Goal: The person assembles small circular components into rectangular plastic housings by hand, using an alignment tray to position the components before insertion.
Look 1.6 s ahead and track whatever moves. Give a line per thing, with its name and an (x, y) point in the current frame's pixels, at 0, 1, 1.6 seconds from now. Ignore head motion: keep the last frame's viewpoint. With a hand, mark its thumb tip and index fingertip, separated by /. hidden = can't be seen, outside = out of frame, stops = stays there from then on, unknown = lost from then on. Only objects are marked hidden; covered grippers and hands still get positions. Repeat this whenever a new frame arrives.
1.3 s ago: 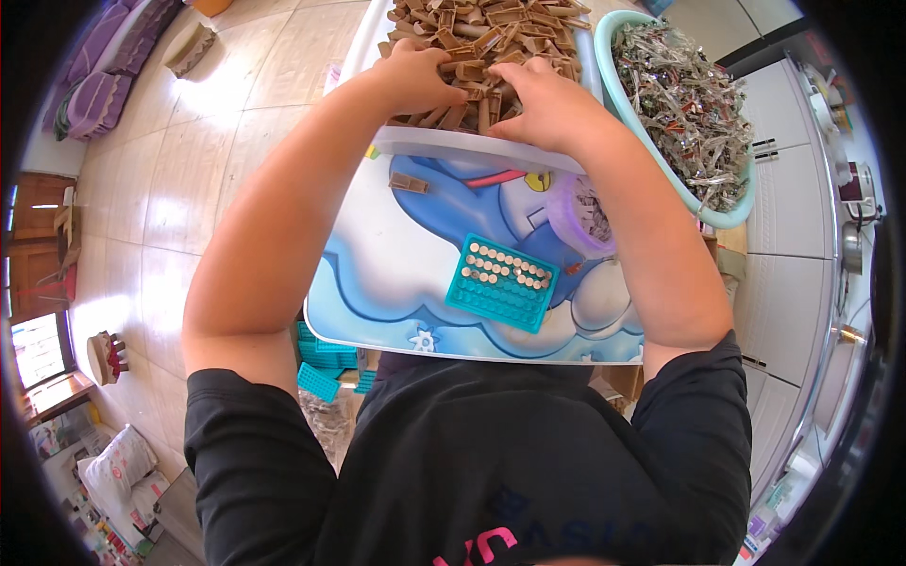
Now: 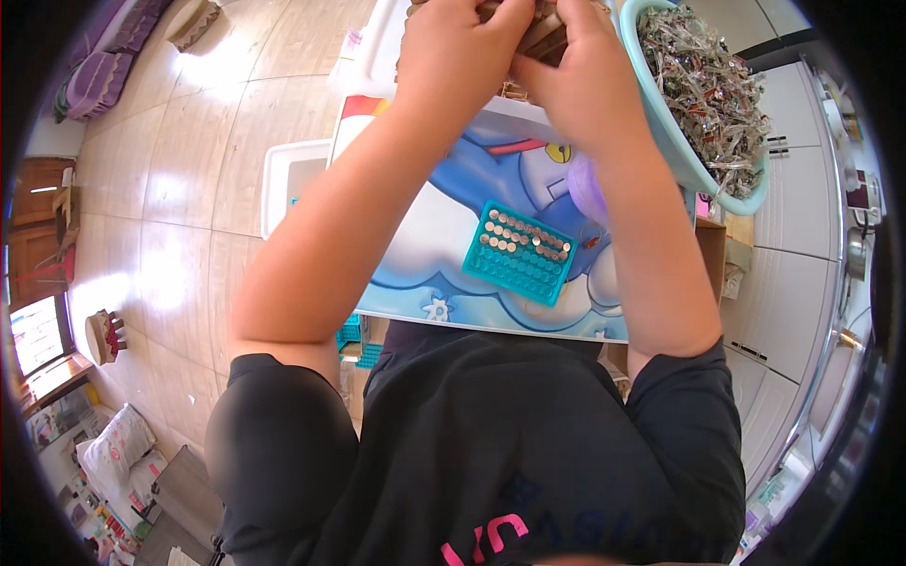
handful of brown plastic housings: (532, 38) (435, 165) (435, 165)
left hand: outside/(519, 12) (387, 174)/(389, 150) (453, 242)/(445, 234)
right hand: (502, 58)/outside (502, 159)/(488, 129) (556, 183)/(540, 168)

